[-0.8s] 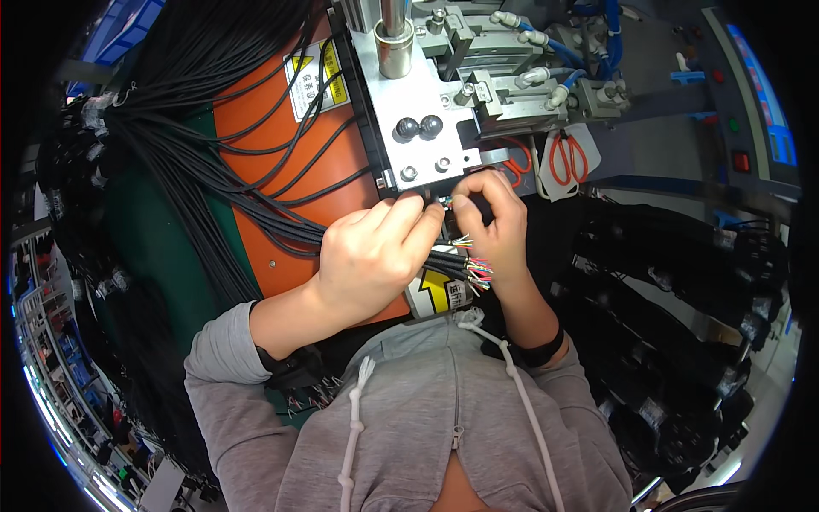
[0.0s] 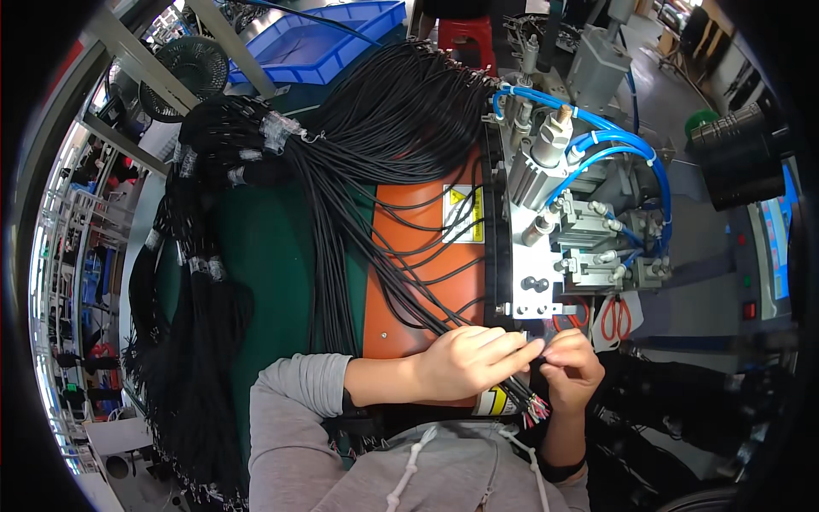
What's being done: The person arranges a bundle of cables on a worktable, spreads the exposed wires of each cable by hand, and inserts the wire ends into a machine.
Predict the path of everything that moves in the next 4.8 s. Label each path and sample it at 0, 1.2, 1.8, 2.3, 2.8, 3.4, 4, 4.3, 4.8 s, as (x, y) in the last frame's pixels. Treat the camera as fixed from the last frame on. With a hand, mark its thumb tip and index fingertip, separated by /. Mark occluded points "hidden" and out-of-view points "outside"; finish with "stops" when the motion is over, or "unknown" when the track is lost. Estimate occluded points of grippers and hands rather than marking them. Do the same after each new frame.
bundle of black cables: (390, 275) (413, 288) (410, 289) (398, 294) (400, 293) (397, 291) (410, 291) stops
black cable with colored wire ends: (450, 317) (458, 318) (458, 318) (446, 323) (440, 320) (468, 308) stops
black cable with colored wire ends: hidden hidden hidden hidden hidden (503, 370) (460, 311) stops
left hand: (518, 364)/(535, 346) (500, 357)/(516, 343) (501, 353)/(517, 342) (494, 360)/(520, 342) (494, 350)/(518, 336) (490, 350)/(498, 337) (504, 370)/(522, 352) (509, 361)/(516, 350) (511, 360)/(519, 351)
right hand: (531, 363)/(548, 353) (528, 349)/(543, 350) (531, 351)/(543, 352) (532, 338)/(539, 341) (526, 337)/(529, 341) (519, 376)/(525, 364) (515, 368)/(531, 359) (522, 358)/(535, 356) (524, 359)/(541, 353)

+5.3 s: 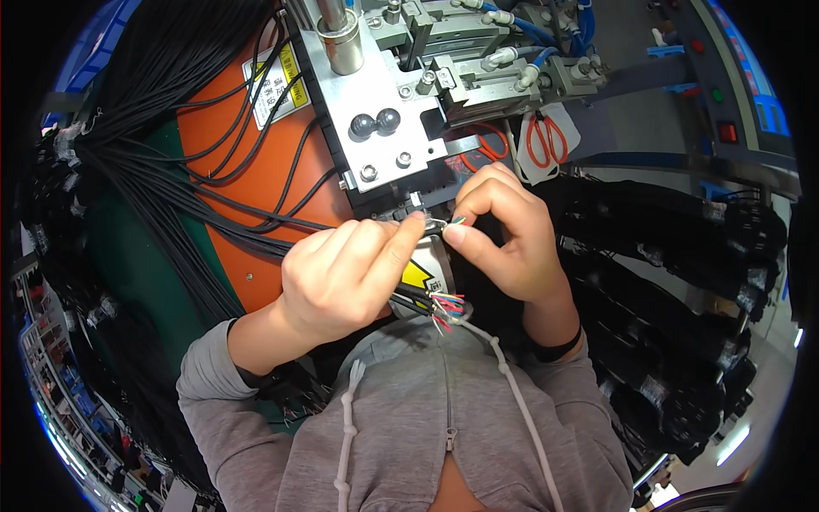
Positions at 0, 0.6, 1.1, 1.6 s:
black cable with colored wire ends: (293, 221) (288, 242) (276, 237) (301, 207)
left hand: (387, 247)/(418, 213) (388, 244)/(408, 204) (381, 238)/(400, 203) (396, 250)/(410, 219)
right hand: (447, 227)/(462, 222) (431, 198)/(439, 199) (425, 188)/(433, 189) (430, 251)/(437, 245)

